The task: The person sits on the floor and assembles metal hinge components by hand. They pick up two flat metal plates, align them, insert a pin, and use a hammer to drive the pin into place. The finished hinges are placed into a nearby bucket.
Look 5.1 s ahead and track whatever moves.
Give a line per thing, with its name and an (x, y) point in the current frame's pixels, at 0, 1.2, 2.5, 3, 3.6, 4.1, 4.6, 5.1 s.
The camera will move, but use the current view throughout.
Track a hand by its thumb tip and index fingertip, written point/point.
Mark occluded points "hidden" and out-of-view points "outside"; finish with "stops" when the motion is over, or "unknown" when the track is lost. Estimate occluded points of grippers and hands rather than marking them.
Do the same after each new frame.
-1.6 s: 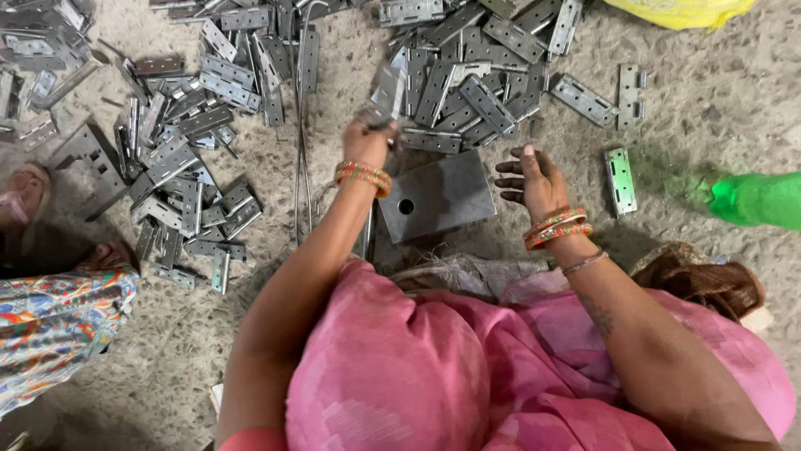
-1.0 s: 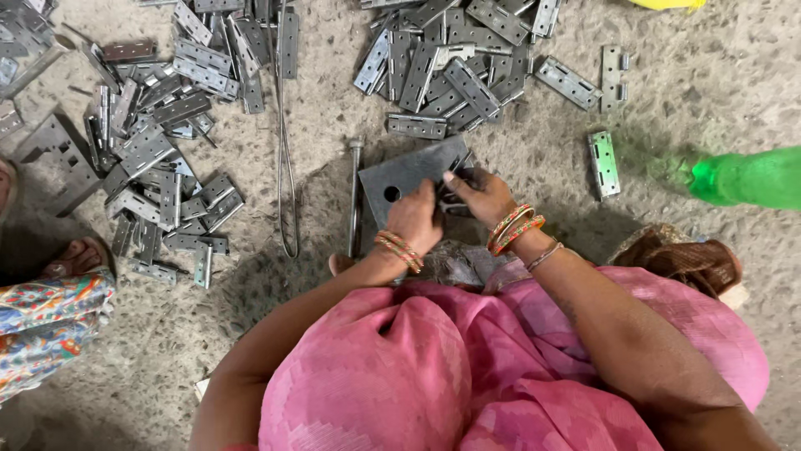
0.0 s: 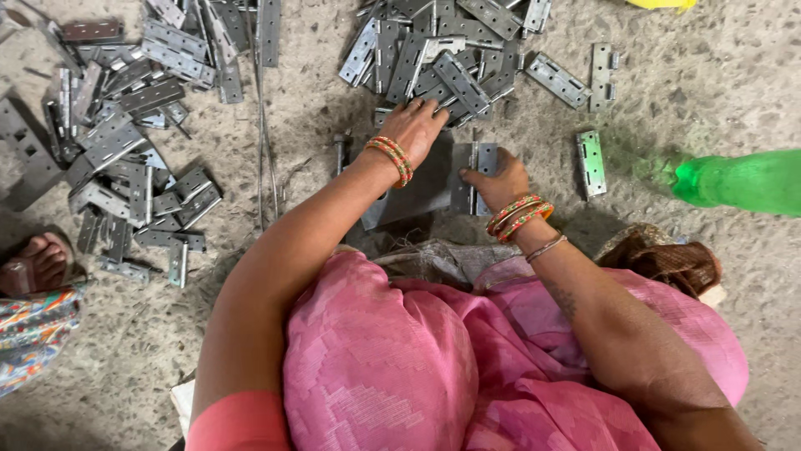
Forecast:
steel hinge: (482, 175) (446, 171) (439, 176) (448, 181) hidden hidden hidden hidden
steel hinge: hidden (380, 162) (418, 167) (428, 178) (428, 178) (428, 178) hidden hidden
steel hinge: (461, 83) (461, 83) (461, 83) (461, 83) (461, 83) (370, 136) (425, 177) (425, 179)
left hand: (429, 127)/(439, 115) (382, 186)/(368, 175) (400, 172)/(401, 164) (404, 141)/(399, 129) (419, 118)/(413, 94) (355, 144)/(350, 142) (406, 147)/(406, 130) (449, 113)/(464, 101)
right hand: (465, 177)/(488, 164) (462, 163)/(467, 139) (452, 172)/(463, 145) (456, 185)/(462, 159) (462, 194)/(464, 160) (457, 190)/(460, 155) (452, 192)/(461, 157) (452, 200)/(456, 162)

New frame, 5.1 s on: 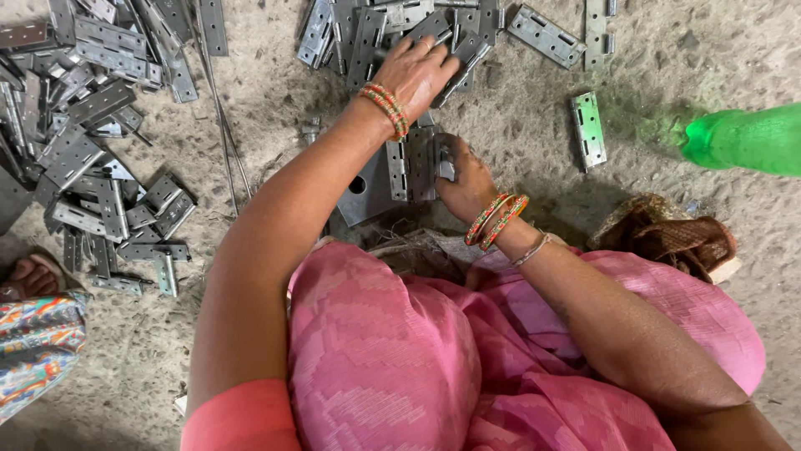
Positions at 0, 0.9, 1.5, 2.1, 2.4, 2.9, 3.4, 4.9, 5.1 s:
steel hinge: (419, 60) (346, 146) (406, 144) (408, 165) (406, 151) (401, 153) (405, 159) hidden hidden
steel hinge: (365, 48) (365, 48) (365, 48) (365, 48) (365, 48) (365, 48) (365, 48) (409, 193) (402, 200)
stack of steel hinges: (419, 164) (414, 165) (414, 165) (414, 165) (414, 165) (409, 169) (407, 171) (387, 198) (387, 198)
left hand: (430, 80)/(445, 65) (347, 167)/(331, 156) (403, 184)/(393, 161) (390, 180)/(400, 179) (401, 165)/(398, 154) (403, 175)/(368, 151) (367, 97)/(343, 52) (420, 176)/(413, 158) (403, 178)/(406, 159)
right hand: (440, 179)/(442, 136) (438, 157)/(438, 120) (415, 162)/(413, 142) (417, 167)/(406, 139) (426, 151)/(424, 104) (429, 154)/(425, 114) (432, 160)/(428, 123) (415, 149)/(421, 129) (415, 152)/(410, 127)

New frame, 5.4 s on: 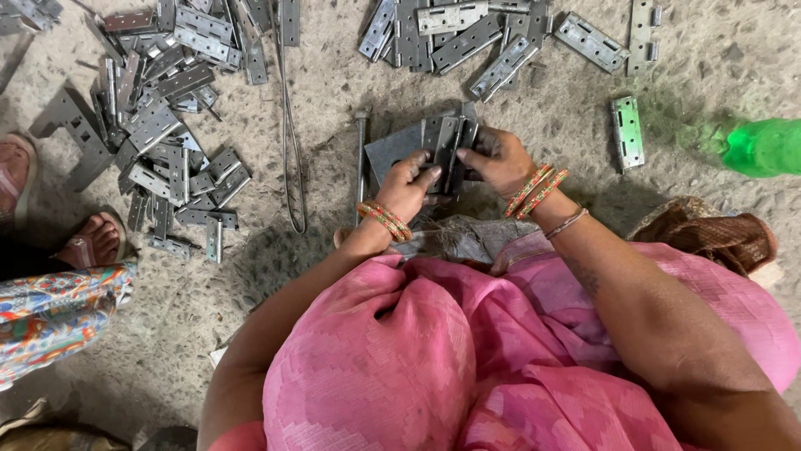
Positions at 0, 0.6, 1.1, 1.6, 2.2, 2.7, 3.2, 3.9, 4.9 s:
steel hinge: (452, 154) (430, 152) (440, 144) (455, 150) hidden hidden hidden hidden hidden
shiny steel hinge: (627, 132) (625, 117) (623, 107) (628, 101) (447, 126) (348, 112) (436, 137) (429, 142) hidden
stack of steel hinges: (441, 140) (441, 140) (441, 140) (441, 140) (441, 140) (446, 152) (455, 155) (455, 155) (453, 143)
left hand: (440, 169)/(444, 163) (411, 161)/(413, 151) (437, 166)/(424, 154) (445, 182)/(440, 164) (445, 156)/(443, 145) (373, 136)/(358, 125) (436, 174)/(420, 159) (422, 151)/(422, 144) (441, 172)/(416, 142)
right hand: (460, 156)/(459, 145) (468, 139)/(482, 117) (599, 120)/(631, 93) (615, 109)/(637, 87) (468, 118)/(469, 87) (464, 144)/(463, 119) (448, 142)/(457, 128) (469, 126)/(470, 105) (470, 140)/(491, 120)

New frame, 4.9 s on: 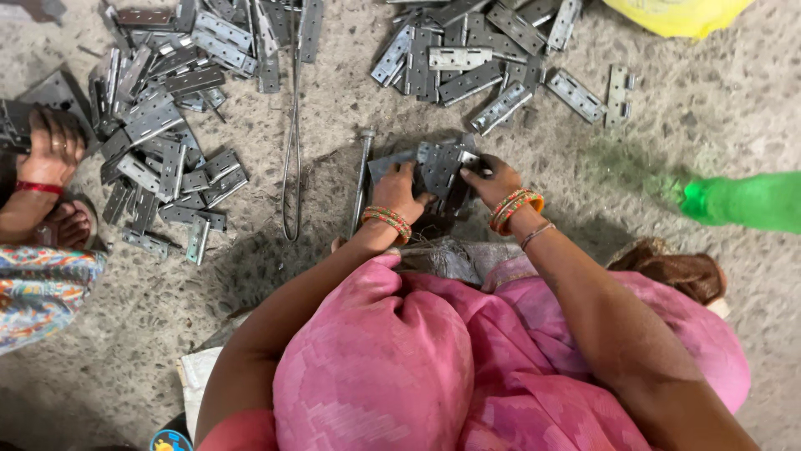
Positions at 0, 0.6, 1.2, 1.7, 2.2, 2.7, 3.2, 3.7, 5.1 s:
stack of steel hinges: (446, 172) (490, 162) (464, 144) (465, 152) (462, 146) (458, 147) (460, 149) (467, 142) (462, 154)
long steel bolt used as a hammer: (363, 179) (363, 179) (363, 179) (363, 179) (362, 175) (344, 155) (434, 165) (444, 152) (344, 163)
left hand: (432, 197)/(411, 168) (475, 183)/(451, 141) (445, 168)/(429, 129) (441, 167)/(444, 126) (361, 219)/(349, 205) (341, 172)/(330, 175) (412, 195)/(410, 172) (428, 178)/(422, 166) (470, 171)/(444, 152)
right hand: (461, 171)/(480, 156) (488, 156)/(506, 151) (460, 167)/(480, 125) (449, 174)/(455, 134) (443, 161)/(451, 132) (434, 159)/(442, 127) (433, 160)/(443, 125) (445, 152)/(452, 137) (452, 136)/(447, 136)

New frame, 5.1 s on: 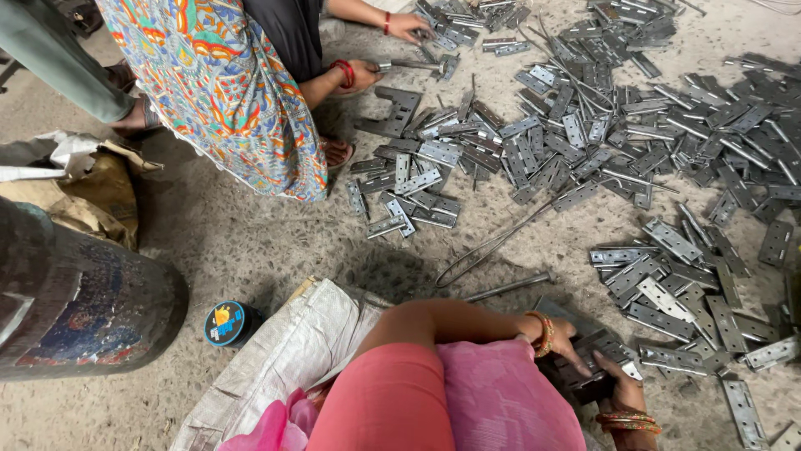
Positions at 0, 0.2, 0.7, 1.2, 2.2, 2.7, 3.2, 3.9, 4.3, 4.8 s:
stack of steel hinges: (598, 367) (601, 358) (588, 343) (449, 268) hidden hidden hidden hidden hidden hidden
pair of steel hinge plates: (672, 360) (672, 360) (672, 360) (672, 360) (672, 360) (672, 360) (672, 360) (670, 372) (705, 425) (712, 423)
left hand: (600, 385)/(577, 351) (594, 382)/(562, 374) (563, 383)/(576, 369) (457, 305)/(462, 273) (155, 205)/(171, 212) (510, 197)/(511, 198) (615, 329)/(615, 323) (623, 369)/(625, 354) (640, 417)/(660, 401) (596, 251)/(599, 248)
right hand: (598, 348)/(591, 344) (602, 348)/(590, 341) (572, 354)/(588, 320) (615, 356)/(622, 336) (639, 363)/(649, 346) (785, 442)/outside (706, 417)/(722, 416) (687, 431)/(702, 427) (682, 406)/(672, 406) (686, 406)/(682, 401)

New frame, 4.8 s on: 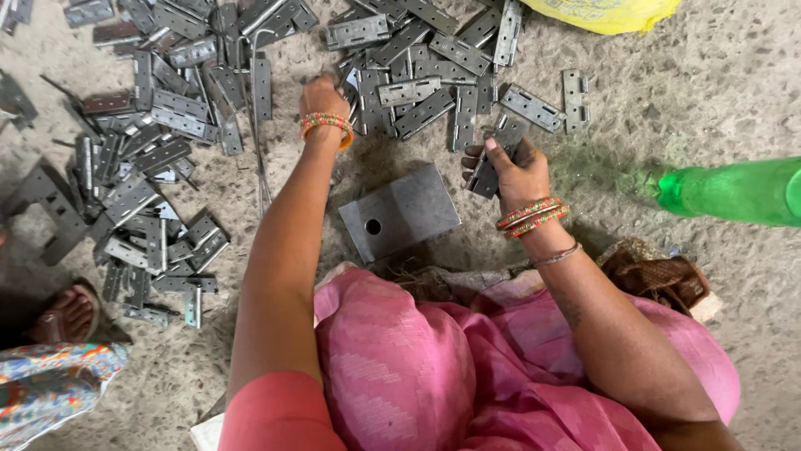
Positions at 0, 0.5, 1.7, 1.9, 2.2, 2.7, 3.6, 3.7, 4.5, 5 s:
pair of steel hinge plates: (497, 157) (504, 152) (481, 151) (482, 150) (483, 150) (482, 153) (488, 153) (484, 156) (486, 164) (434, 178)
thin metal hinge pin: hidden (329, 78) (440, 214) (439, 211) (435, 200) (440, 181) (428, 177) (423, 184) (420, 181) hidden
left hand: (337, 86)/(336, 79) (322, 88)/(320, 79) (434, 219)/(444, 213) (433, 216)/(440, 211) (434, 213)/(432, 208) (426, 219)/(418, 209) (416, 187)/(426, 180) (406, 196)/(417, 189) (410, 195)/(418, 178) (415, 175)/(419, 158)
right hand: (491, 141)/(488, 137) (490, 149)/(496, 133) (463, 130)/(465, 121) (464, 131)/(467, 120) (465, 129)/(472, 117) (466, 132)/(477, 120) (465, 129)/(461, 106) (462, 137)/(455, 109) (459, 145)/(445, 119) (421, 178)/(415, 159)

